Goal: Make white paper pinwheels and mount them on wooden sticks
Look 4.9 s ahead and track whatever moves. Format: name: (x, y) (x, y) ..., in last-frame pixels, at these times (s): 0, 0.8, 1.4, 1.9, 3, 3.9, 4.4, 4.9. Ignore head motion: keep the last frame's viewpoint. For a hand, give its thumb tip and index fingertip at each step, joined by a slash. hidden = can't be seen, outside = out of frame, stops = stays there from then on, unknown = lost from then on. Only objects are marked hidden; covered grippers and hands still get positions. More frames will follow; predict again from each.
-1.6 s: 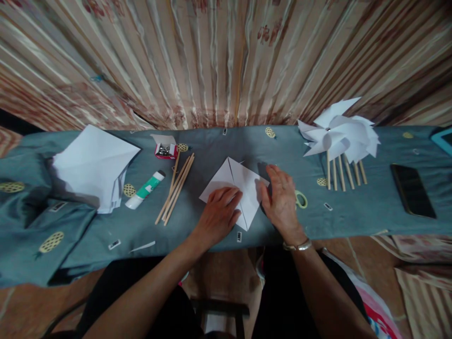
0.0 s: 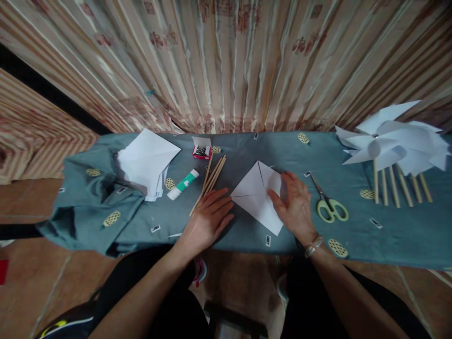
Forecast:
green and white glue stick: (184, 184) (229, 195) (286, 209) (294, 217) (307, 201) (303, 201) (301, 189) (286, 183)
white glue stick cap: (173, 194) (220, 208) (278, 225) (282, 232) (222, 189) (223, 193) stops
right hand: (270, 191)/(280, 174) (278, 189)/(285, 172) (294, 198)/(276, 197) (305, 217)/(289, 208) (316, 197)/(305, 195) (310, 200)/(306, 195) (290, 193)/(295, 186) (275, 191)/(280, 180)

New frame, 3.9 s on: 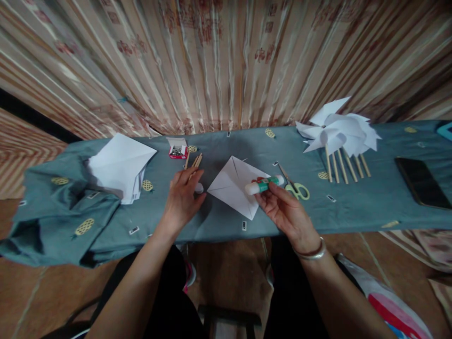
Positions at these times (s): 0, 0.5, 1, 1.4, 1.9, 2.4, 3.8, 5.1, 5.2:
green and white glue stick: (265, 186) (262, 176) (252, 173) (249, 173) (248, 173) (245, 174) (243, 179) (249, 176) (248, 176)
left hand: (204, 191)/(206, 173) (250, 214)/(251, 195) stops
right hand: (269, 183)/(267, 180) (255, 180)/(260, 174) (245, 181)/(249, 171) (243, 182)/(247, 174) (243, 182)/(246, 174) (240, 182)/(245, 175) (239, 187)/(242, 180) (244, 185)/(247, 176) (244, 184)/(246, 176)

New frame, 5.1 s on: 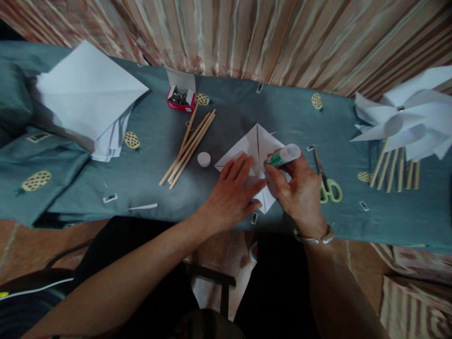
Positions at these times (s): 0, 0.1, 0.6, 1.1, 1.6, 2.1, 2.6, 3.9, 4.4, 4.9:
green and white glue stick: (280, 157) (279, 156) (275, 155) (290, 154) (313, 167) (291, 182) (272, 180) (162, 148) (156, 143) (156, 143)
white glue stick cap: (203, 159) (203, 159) (203, 159) (203, 159) (208, 165) (216, 174) (230, 185) (141, 160) (137, 154) (137, 154)
right hand: (266, 168)/(272, 156) (267, 167)/(272, 155) (264, 165)/(269, 154) (280, 157)/(282, 155) (317, 164)/(310, 162) (296, 189)/(296, 177) (269, 190)/(274, 178) (278, 193)/(268, 179) (278, 203)/(261, 183) (279, 194)/(264, 180)

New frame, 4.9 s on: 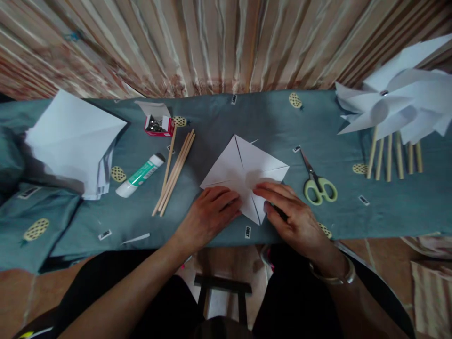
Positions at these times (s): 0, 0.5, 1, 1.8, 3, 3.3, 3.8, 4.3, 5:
white paper square with diagonal cuts: (245, 177) (244, 174) (242, 174) (242, 174) (241, 173) (242, 172) (243, 176) (235, 188) (233, 190)
left hand: (238, 213)/(242, 205) (240, 207)/(242, 205) (239, 205)/(247, 197) (240, 201)/(245, 198) (240, 202)/(245, 199) (239, 201)/(244, 197) (239, 201)/(241, 198) (237, 218)/(240, 209) (236, 224)/(236, 224)
right hand: (269, 206)/(252, 194) (260, 210)/(254, 204) (251, 188)/(250, 190) (255, 187)/(244, 181) (251, 191)/(238, 180) (249, 190)/(237, 181) (270, 170)/(271, 148) (275, 203)/(271, 187) (262, 214)/(257, 209)

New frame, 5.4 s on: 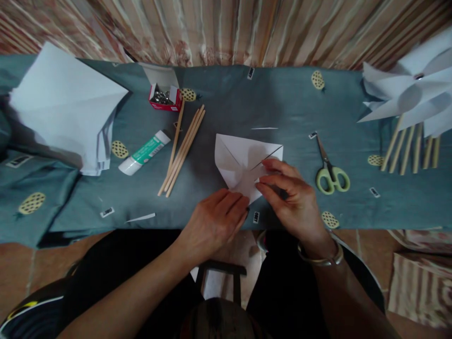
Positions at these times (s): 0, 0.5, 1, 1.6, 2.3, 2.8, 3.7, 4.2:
left hand: (247, 212)/(249, 204) (245, 212)/(251, 202) (246, 211)/(253, 203) (245, 211)/(254, 203) (248, 210)/(249, 207) (249, 209)/(250, 205) (253, 212)/(252, 207) (241, 211)/(241, 212)
right hand: (259, 186)/(256, 185) (254, 182)/(251, 183) (254, 182)/(250, 182) (254, 182)/(247, 181) (251, 188)/(239, 178) (278, 163)/(269, 137) (288, 183)/(276, 172) (289, 202)/(271, 188)

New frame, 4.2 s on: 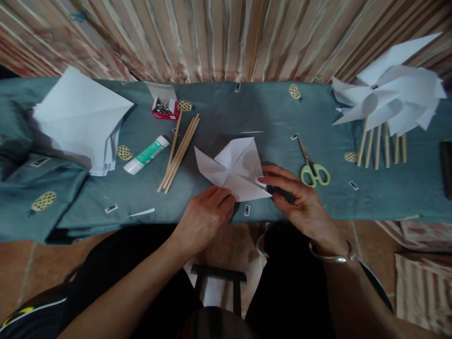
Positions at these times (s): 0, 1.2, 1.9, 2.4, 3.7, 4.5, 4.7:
white paper square with diagonal cuts: (234, 172) (237, 178) (236, 177) (237, 177) (243, 176) stops
left hand: (232, 203)/(232, 206) (227, 210)/(230, 209) (237, 203)/(237, 192) (243, 197)/(243, 200) (239, 209)/(243, 205) (240, 209)/(249, 201) (241, 209)/(248, 201)
right hand: (274, 194)/(257, 182) (256, 204)/(252, 203) (242, 193)/(240, 195) (243, 200)/(240, 202) (258, 191)/(258, 194) (252, 186)/(250, 189) (251, 186)/(249, 189)

